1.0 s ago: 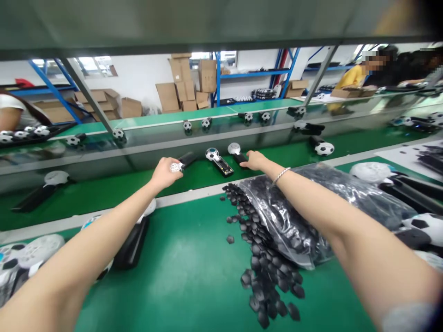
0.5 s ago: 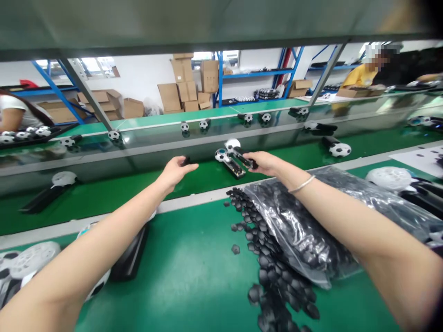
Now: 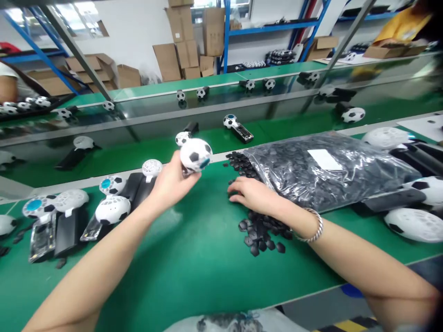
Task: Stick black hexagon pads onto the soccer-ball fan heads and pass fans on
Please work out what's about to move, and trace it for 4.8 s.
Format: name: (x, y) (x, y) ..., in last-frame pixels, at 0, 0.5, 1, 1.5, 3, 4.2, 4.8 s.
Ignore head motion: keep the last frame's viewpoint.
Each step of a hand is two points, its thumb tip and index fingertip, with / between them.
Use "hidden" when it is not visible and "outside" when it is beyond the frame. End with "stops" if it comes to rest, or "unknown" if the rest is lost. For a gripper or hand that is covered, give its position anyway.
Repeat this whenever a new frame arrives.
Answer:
soccer-ball fan with black handle: (194, 157) (211, 187) (211, 189) (212, 188) (213, 190) stops
left hand: (201, 172)/(194, 156) (213, 197)/(205, 174) (215, 199)/(211, 174) (217, 200)/(214, 176) (204, 197)/(221, 179) (222, 204)/(221, 180) (217, 209)/(225, 188)
right hand: (230, 196)/(228, 193) (235, 191)/(229, 190) (227, 191)/(223, 193) (220, 197)/(220, 198) (232, 187)/(225, 187) (226, 186)/(230, 184) (238, 188)/(237, 188)

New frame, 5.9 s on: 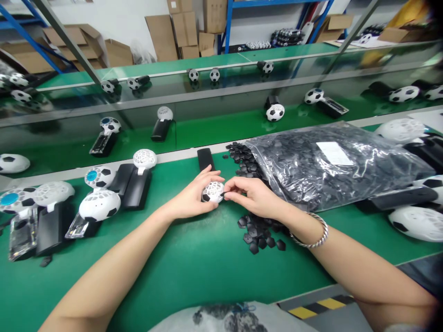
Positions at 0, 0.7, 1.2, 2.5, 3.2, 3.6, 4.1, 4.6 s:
soccer-ball fan with black handle: (211, 187) (212, 187) (212, 186) (213, 184) (204, 180) (201, 184) (205, 190) (206, 187)
left hand: (217, 205)/(225, 183) (223, 204)/(225, 183) (223, 204)/(225, 183) (211, 201)/(217, 180) (206, 193)/(207, 178) (203, 197)/(209, 180) (207, 203)/(217, 184) (214, 199)/(216, 185)
right hand: (227, 195)/(225, 196) (228, 191)/(228, 190) (227, 192)/(225, 191) (243, 176)/(242, 175) (238, 170)/(237, 173) (238, 170)/(236, 170) (223, 190)/(216, 192) (213, 195)/(215, 194)

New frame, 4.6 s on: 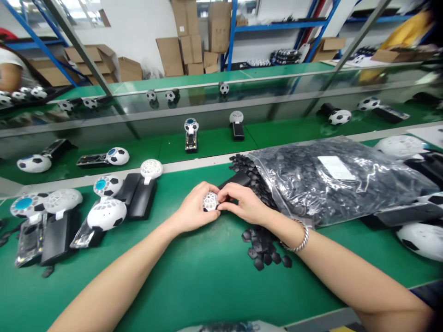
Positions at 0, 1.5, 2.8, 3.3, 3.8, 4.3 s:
soccer-ball fan with black handle: (213, 199) (214, 139) stops
soccer-ball fan with black handle: (110, 158) (143, 154) (212, 193) stops
left hand: (218, 210)/(221, 196) (133, 159)/(137, 151) (211, 204)/(213, 177) (217, 206)/(214, 179) stops
right hand: (218, 206)/(220, 205) (249, 189)/(244, 190) (231, 194)/(226, 191) (219, 203)/(215, 204) (218, 202)/(217, 184) (219, 201)/(218, 185)

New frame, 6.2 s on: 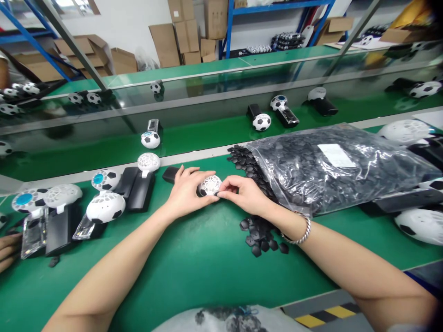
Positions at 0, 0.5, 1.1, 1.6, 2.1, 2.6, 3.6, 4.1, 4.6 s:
left hand: (217, 199)/(215, 174) (216, 197)/(215, 176) (207, 200)/(221, 179) (211, 203)/(222, 185) (210, 203)/(222, 186) (207, 204)/(221, 187) (219, 205)/(222, 188) (220, 203)/(222, 189) (221, 207)/(221, 189)
right hand: (219, 193)/(221, 194) (220, 191)/(224, 192) (238, 184)/(239, 183) (230, 190)/(225, 190) (225, 194)/(224, 194) (230, 188)/(223, 187) (219, 200)/(222, 199) (219, 198)/(223, 196) (232, 172)/(233, 173)

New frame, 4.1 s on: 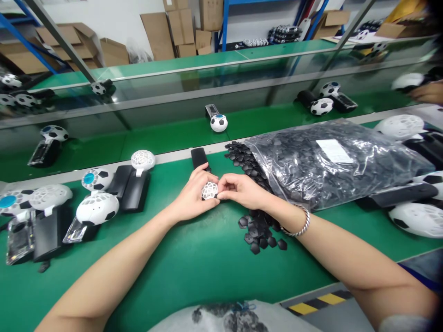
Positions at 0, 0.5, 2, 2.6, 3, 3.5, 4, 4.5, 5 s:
soccer-ball fan with black handle: (208, 187) (209, 187) (199, 181) (206, 158) (195, 120) (203, 118) stops
soccer-ball fan with black handle: (217, 120) (217, 120) (217, 120) (217, 120) (262, 103) (228, 151) (204, 183) (201, 188) (204, 192)
left hand: (218, 201)/(220, 187) (219, 205)/(219, 187) (208, 194)/(207, 179) (208, 168)/(207, 155) (204, 131)/(196, 117) (219, 172)/(228, 141) (200, 194)/(199, 169) (202, 198)/(200, 170) (208, 200)/(206, 172)
right hand: (217, 197)/(221, 195) (230, 169)/(231, 170) (208, 188)/(206, 187) (226, 150)/(229, 143) (260, 119)/(267, 105) (234, 141)/(224, 154) (239, 162)/(239, 165) (233, 165)/(229, 164) (220, 194)/(216, 196)

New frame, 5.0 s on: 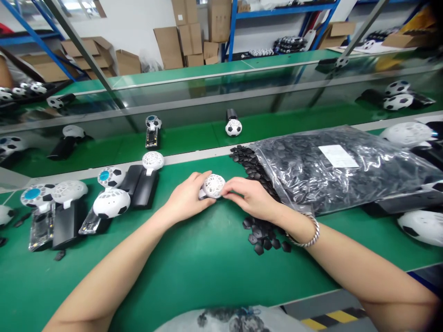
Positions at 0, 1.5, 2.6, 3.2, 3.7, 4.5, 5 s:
left hand: (213, 200)/(212, 173) (216, 197)/(214, 175) (216, 204)/(220, 175) (220, 198)/(220, 176) (216, 205)/(221, 180) (211, 205)/(222, 184) (216, 206)/(222, 185)
right hand: (226, 194)/(221, 195) (220, 192)/(219, 179) (227, 195)/(222, 197) (220, 194)/(219, 181) (250, 179)/(249, 180) (249, 179)/(245, 180) (235, 189)/(231, 188)

